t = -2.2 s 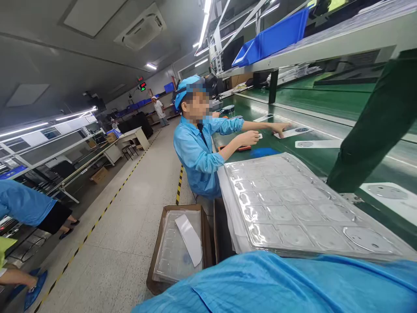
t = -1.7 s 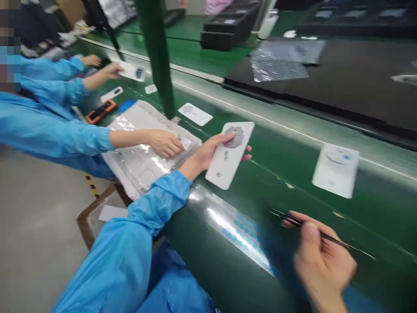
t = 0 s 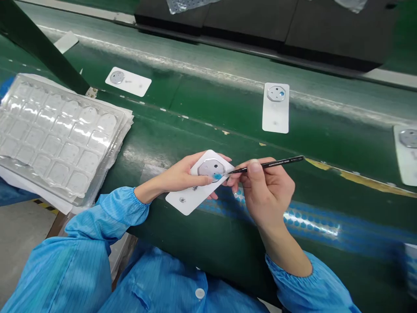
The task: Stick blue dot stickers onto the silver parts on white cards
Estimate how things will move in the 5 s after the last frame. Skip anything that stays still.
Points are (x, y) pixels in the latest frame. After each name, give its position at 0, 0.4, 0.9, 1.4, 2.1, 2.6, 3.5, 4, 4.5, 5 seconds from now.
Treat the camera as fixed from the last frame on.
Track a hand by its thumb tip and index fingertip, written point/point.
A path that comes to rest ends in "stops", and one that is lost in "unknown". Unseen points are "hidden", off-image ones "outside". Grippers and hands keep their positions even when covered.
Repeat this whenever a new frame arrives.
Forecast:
black tweezers: (266, 165) (264, 164) (266, 164) (268, 164) (267, 166) (246, 163) (239, 169) (208, 186) (289, 115) (312, 108)
white card with silver disc: (199, 183) (204, 183) (208, 183) (208, 183) (208, 184) (213, 180) (217, 186) (186, 167) (294, 83) (294, 105)
white card with silver disc: (128, 81) (128, 81) (128, 81) (128, 81) (128, 81) (128, 81) (128, 81) (128, 81) (159, 95) (160, 91)
blue dot sticker: (217, 176) (220, 174) (225, 174) (227, 174) (227, 174) (223, 161) (225, 167) (267, 115) (315, 54) (304, 91)
left hand: (221, 182)/(229, 160) (223, 180)/(228, 161) (223, 180)/(228, 160) (223, 181)/(227, 159) (223, 179)/(225, 160) (218, 169)/(214, 154) (219, 173)/(215, 161) (193, 143)/(184, 139) (175, 96)/(157, 85) (168, 88)/(147, 65)
right hand: (250, 162)/(242, 168) (249, 161)/(241, 167) (249, 160)/(241, 167) (250, 161)/(241, 167) (248, 163)/(239, 168) (233, 164)/(227, 159) (222, 169)/(219, 171) (198, 182)/(195, 180) (280, 110)/(273, 126) (306, 108)/(284, 117)

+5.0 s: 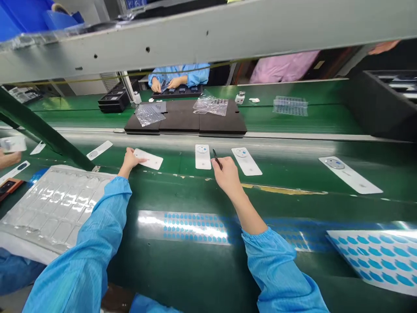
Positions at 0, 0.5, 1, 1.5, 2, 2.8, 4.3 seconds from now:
black tweezers: (217, 160) (177, 200) (178, 201) (190, 186) (193, 181) stops
white card with silver disc: (148, 159) (145, 183) (148, 185) (154, 193) (158, 200) stops
left hand: (148, 160)/(135, 151) (145, 172)/(151, 167) (154, 177)/(159, 169) (167, 189)/(170, 181) (178, 200)/(181, 193) stops
right hand: (213, 161)/(210, 165) (168, 202)/(172, 207) (170, 205)/(173, 210) (183, 187)/(183, 192) (183, 183)/(186, 188) stops

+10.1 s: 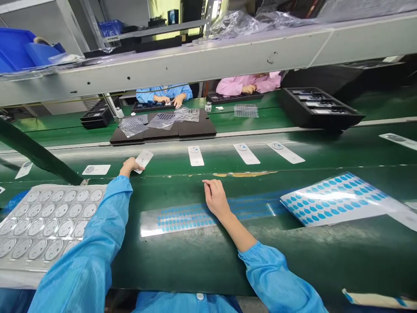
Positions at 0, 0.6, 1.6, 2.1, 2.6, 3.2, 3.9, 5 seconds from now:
black tweezers: (207, 182) (176, 197) (175, 192) (181, 182) (180, 182) (179, 181) (178, 181) (176, 186)
white card with silver disc: (143, 161) (135, 189) (149, 197) (158, 204) (158, 205) (157, 205) (158, 204) (162, 202)
blue dot sticker: hidden hidden (161, 207) (167, 197) (167, 198) (168, 199) (168, 199) (167, 194)
left hand: (145, 161)/(140, 162) (130, 178)/(137, 176) (154, 190)/(156, 184) (169, 200)/(168, 195) (168, 202)/(169, 195) (168, 201)/(168, 196) (168, 202)/(169, 196) (168, 198)/(167, 193)
right hand: (206, 186)/(201, 184) (169, 200)/(169, 202) (167, 194)/(169, 200) (171, 185)/(174, 190) stops

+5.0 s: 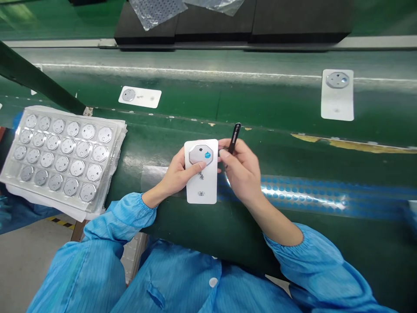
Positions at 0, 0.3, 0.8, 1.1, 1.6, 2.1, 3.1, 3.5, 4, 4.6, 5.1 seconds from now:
black tweezers: (231, 147) (228, 148) (233, 151) (227, 148) (225, 150) (226, 148) (200, 172) (201, 172) (245, 144) stops
white card with silver disc: (201, 171) (205, 171) (209, 174) (204, 175) (188, 170) (206, 122) (266, 85) stops
white card with silver disc: (139, 96) (139, 96) (139, 96) (139, 96) (139, 96) (139, 96) (149, 122) (158, 140) (192, 174) (195, 174) (196, 174)
blue dot sticker: (208, 156) (210, 155) (208, 155) (208, 154) hidden hidden (273, 73) stops
left hand: (210, 163)/(205, 149) (209, 164)/(205, 151) (212, 167)/(208, 152) (207, 161)/(202, 152) (197, 149)/(193, 146) (176, 123)/(167, 110) (146, 106)/(152, 106) (168, 122)/(172, 110) (214, 169)/(212, 158) stops

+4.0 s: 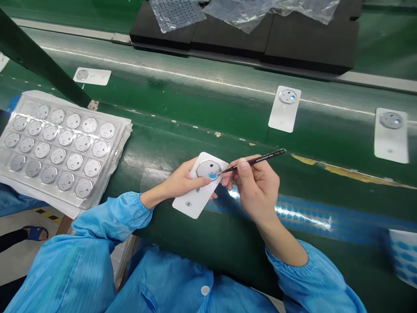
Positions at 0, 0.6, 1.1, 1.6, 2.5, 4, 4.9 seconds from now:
black tweezers: (254, 161) (256, 161) (255, 160) (253, 162) (237, 165) (207, 177) (275, 114)
white card with silver disc: (200, 185) (203, 186) (203, 185) (202, 184) (216, 186) (200, 160) (280, 98)
white card with silver disc: (92, 76) (92, 76) (92, 76) (92, 76) (92, 76) (92, 76) (125, 76)
blue dot sticker: (213, 176) (216, 177) (216, 176) (215, 175) hidden hidden (269, 91)
left hand: (220, 182)/(217, 169) (219, 182)/(217, 170) (219, 182)/(217, 170) (220, 179)/(217, 170) (216, 182)/(214, 155) (187, 142)/(179, 138) (143, 83)/(134, 80)
right hand: (240, 161)/(235, 168) (240, 160)/(235, 168) (239, 161)/(234, 167) (236, 164)/(231, 168) (218, 168)/(220, 173) (198, 177)/(200, 178) (274, 120)/(265, 116)

